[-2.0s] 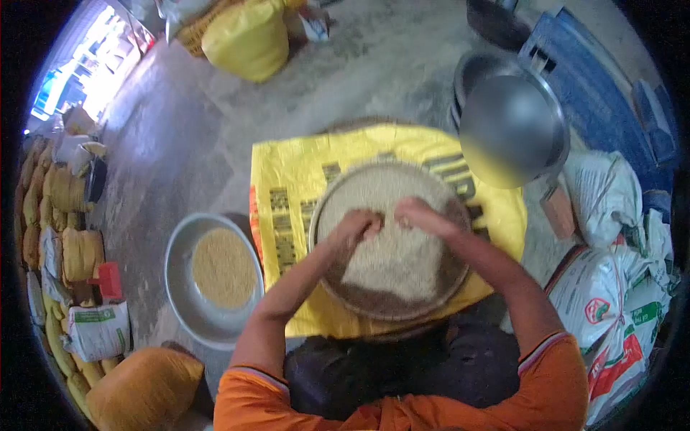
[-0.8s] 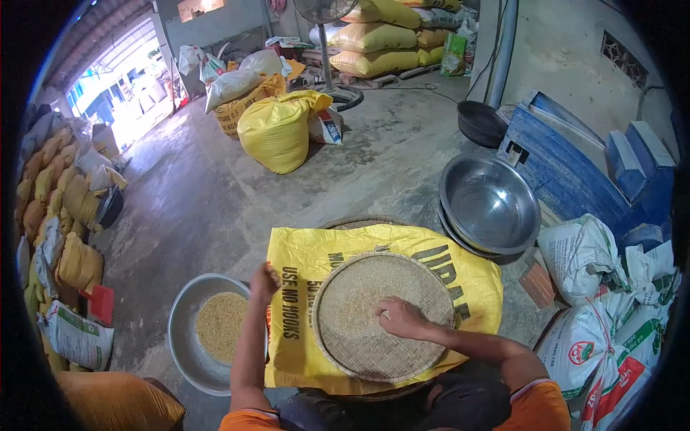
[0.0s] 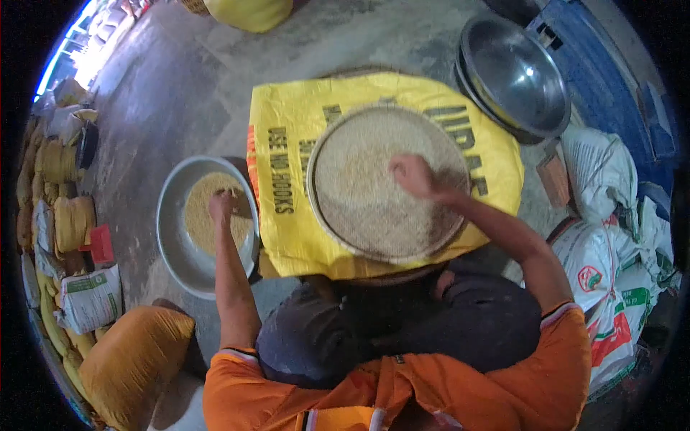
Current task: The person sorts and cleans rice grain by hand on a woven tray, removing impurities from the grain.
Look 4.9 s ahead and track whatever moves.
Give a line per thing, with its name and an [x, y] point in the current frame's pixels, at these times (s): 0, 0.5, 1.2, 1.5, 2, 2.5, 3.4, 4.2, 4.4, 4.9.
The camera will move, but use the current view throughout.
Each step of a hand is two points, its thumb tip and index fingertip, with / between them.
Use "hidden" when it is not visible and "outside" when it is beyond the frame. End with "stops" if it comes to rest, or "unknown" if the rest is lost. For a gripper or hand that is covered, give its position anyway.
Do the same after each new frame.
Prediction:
left hand: [227, 191]/[222, 192] [247, 156]/[245, 146] [374, 165]/[373, 159] [372, 163]/[373, 159] [363, 160]/[367, 165] [363, 160]/[366, 164] [367, 167]/[363, 160] [372, 176]/[368, 176] [377, 175]/[371, 172] [359, 161]/[363, 164]
right hand: [395, 171]/[393, 170] [408, 155]/[408, 155] [396, 161]/[397, 160] [395, 161]/[397, 160] [390, 169]/[392, 168] [388, 167]/[390, 170] [384, 161]/[387, 166] [387, 172]/[386, 171] [389, 168]/[389, 170] [387, 166]/[388, 168]

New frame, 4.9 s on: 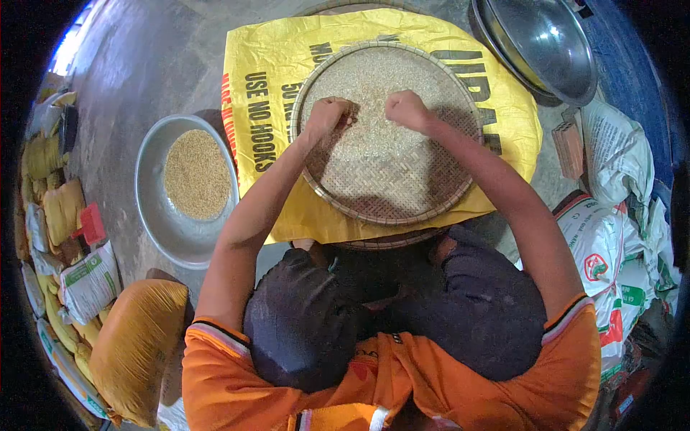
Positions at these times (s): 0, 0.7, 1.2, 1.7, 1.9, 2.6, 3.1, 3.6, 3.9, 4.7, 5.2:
left hand: [352, 107]/[357, 110] [362, 118]/[361, 122] [342, 102]/[345, 109] [355, 107]/[349, 109] [348, 97]/[348, 105] [362, 107]/[357, 107] [355, 94]/[354, 102] [367, 92]/[362, 95] [373, 89]/[367, 91] [354, 99]/[348, 99] [366, 108]/[359, 110]
right hand: [386, 113]/[388, 116] [376, 112]/[378, 112] [371, 110]/[374, 112] [373, 97]/[376, 101] [368, 100]/[368, 103] [377, 96]/[382, 96] [376, 94]/[382, 96] [379, 91]/[380, 91] [388, 85]/[388, 91] [380, 91]/[383, 93] [379, 97]/[380, 101]

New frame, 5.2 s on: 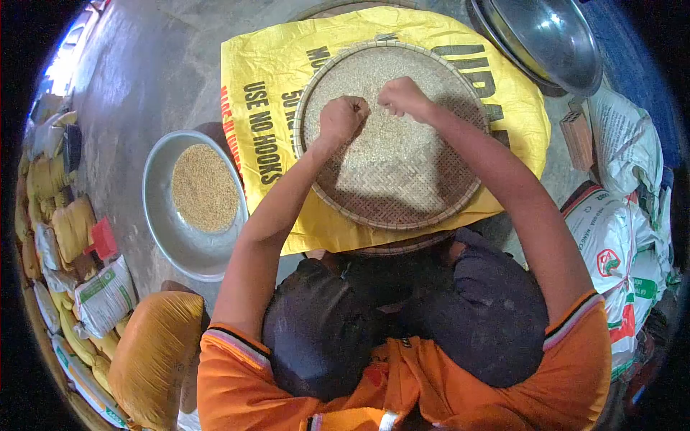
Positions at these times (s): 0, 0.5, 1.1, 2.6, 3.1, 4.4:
left hand: [369, 112]/[362, 115] [337, 96]/[347, 99] [356, 112]/[349, 106] [365, 102]/[362, 110] [371, 98]/[370, 102] [354, 110]/[352, 118]
right hand: [382, 100]/[383, 103] [373, 102]/[374, 105] [365, 99]/[368, 102] [381, 101]/[382, 104] [385, 102]/[389, 103] [391, 111]/[393, 111]

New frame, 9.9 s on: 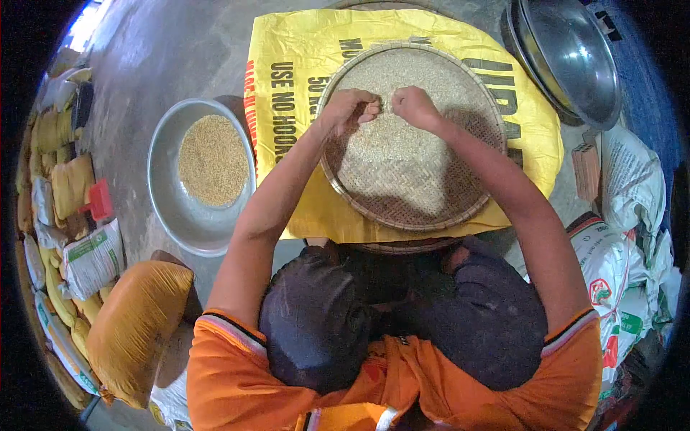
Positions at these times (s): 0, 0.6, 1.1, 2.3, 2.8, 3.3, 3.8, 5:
left hand: [372, 96]/[379, 101] [381, 116]/[378, 117] [381, 111]/[381, 115] [373, 112]/[370, 119] [370, 110]/[369, 113] [380, 113]/[375, 110] [360, 97]/[366, 102] [353, 103]/[358, 109]
right hand: [394, 104]/[397, 105] [396, 112]/[398, 114] [395, 107]/[397, 109] [391, 118]/[391, 119] [387, 107]/[387, 106] [404, 106]/[406, 114] [398, 117]/[400, 116] [388, 120]/[393, 121]

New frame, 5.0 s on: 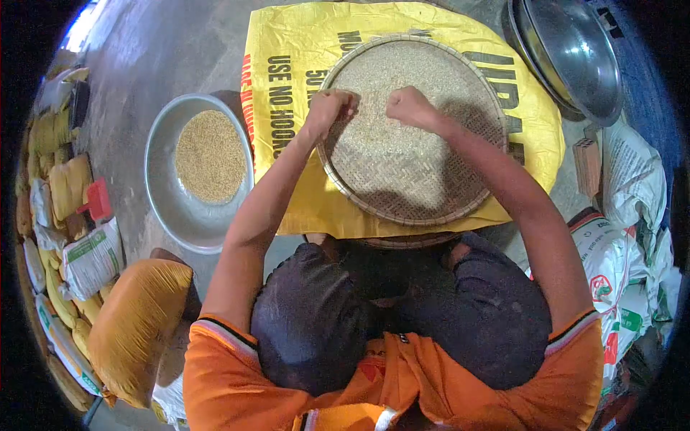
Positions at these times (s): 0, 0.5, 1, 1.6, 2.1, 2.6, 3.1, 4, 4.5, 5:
left hand: [352, 96]/[357, 102] [364, 117]/[358, 117] [359, 98]/[362, 105] [365, 104]/[364, 110] [368, 100]/[363, 106] [369, 94]/[366, 98] [353, 88]/[356, 95] [355, 90]/[352, 97] [368, 91]/[362, 96] [361, 109]/[359, 115]
right hand: [388, 113]/[393, 114] [391, 108]/[394, 111] [387, 105]/[391, 108] [388, 94]/[390, 97] [384, 91]/[384, 92] [386, 85]/[386, 89] [382, 94]/[384, 96] [383, 100]/[387, 103] [383, 106]/[387, 109] [384, 110]/[386, 116]

